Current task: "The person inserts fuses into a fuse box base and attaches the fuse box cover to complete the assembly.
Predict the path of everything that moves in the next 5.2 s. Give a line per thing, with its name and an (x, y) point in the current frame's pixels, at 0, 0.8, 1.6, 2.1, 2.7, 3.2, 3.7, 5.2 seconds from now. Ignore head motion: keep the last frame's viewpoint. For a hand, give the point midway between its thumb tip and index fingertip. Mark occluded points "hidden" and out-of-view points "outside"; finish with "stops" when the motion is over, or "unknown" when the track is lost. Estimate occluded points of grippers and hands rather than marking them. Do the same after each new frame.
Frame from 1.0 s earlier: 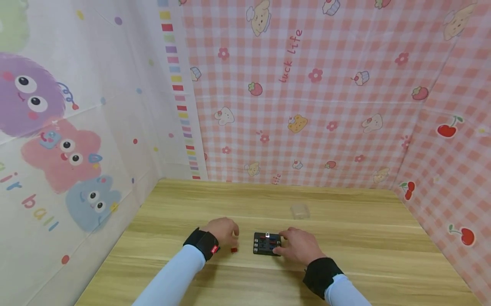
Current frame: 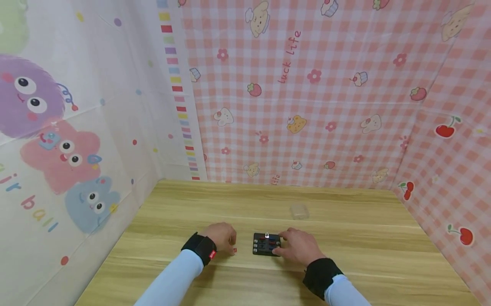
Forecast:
red blade fuse: (235, 250) (236, 248) (236, 247) (236, 247) (236, 247) (236, 246) (236, 246) (246, 232)
left hand: (233, 245) (235, 243) (235, 244) (236, 244) (234, 245) (234, 244) (233, 243) (246, 231)

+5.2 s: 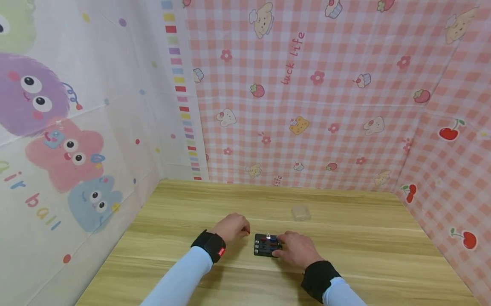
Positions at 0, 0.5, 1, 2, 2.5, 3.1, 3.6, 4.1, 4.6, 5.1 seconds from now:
red blade fuse: (248, 233) (255, 233) (260, 235) hidden hidden hidden hidden hidden hidden hidden
left hand: (247, 231) (254, 231) (259, 233) (263, 239) stops

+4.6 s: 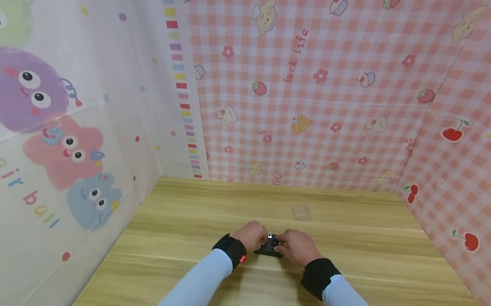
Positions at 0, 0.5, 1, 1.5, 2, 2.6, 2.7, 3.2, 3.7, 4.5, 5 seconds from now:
left hand: (261, 240) (262, 239) (263, 240) (263, 239) (262, 240) (253, 229) (251, 228) (236, 228) (224, 240) stops

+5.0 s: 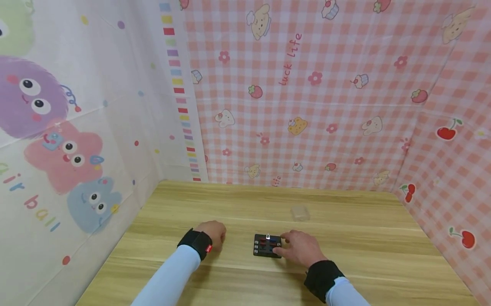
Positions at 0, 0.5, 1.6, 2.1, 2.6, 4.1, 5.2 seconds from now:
blue blade fuse: hidden hidden hidden (221, 244) (222, 241) (240, 230) (255, 234)
left hand: (220, 241) (220, 242) (222, 240) (220, 240) (221, 235) (238, 226) (254, 230)

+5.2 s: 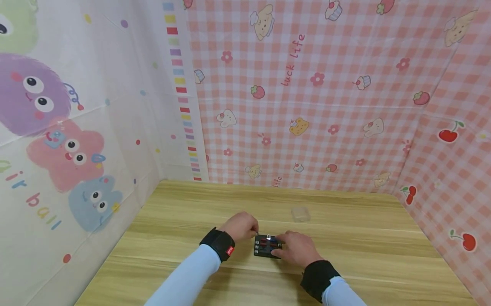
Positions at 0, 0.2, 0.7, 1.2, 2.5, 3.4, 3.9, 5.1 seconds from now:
left hand: (255, 230) (257, 233) (262, 239) (262, 244) (262, 245) (262, 246) (260, 246) (237, 231)
right hand: (272, 241) (272, 242) (273, 243) (273, 242) (273, 242) (272, 242) (272, 243) (294, 221)

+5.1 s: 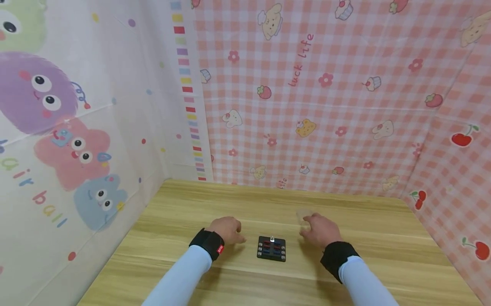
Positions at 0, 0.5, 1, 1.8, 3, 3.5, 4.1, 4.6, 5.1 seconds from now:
clear plastic fuse box cover: (305, 217) (305, 217) (301, 216) (300, 223) (293, 226) (285, 228) (277, 233) (273, 239) (271, 244)
left hand: (241, 233) (239, 234) (238, 235) (241, 236) (254, 241) (258, 241) stops
right hand: (299, 223) (301, 220) (299, 218) (300, 223) (291, 222) (284, 224) (275, 229) (272, 236) (270, 241)

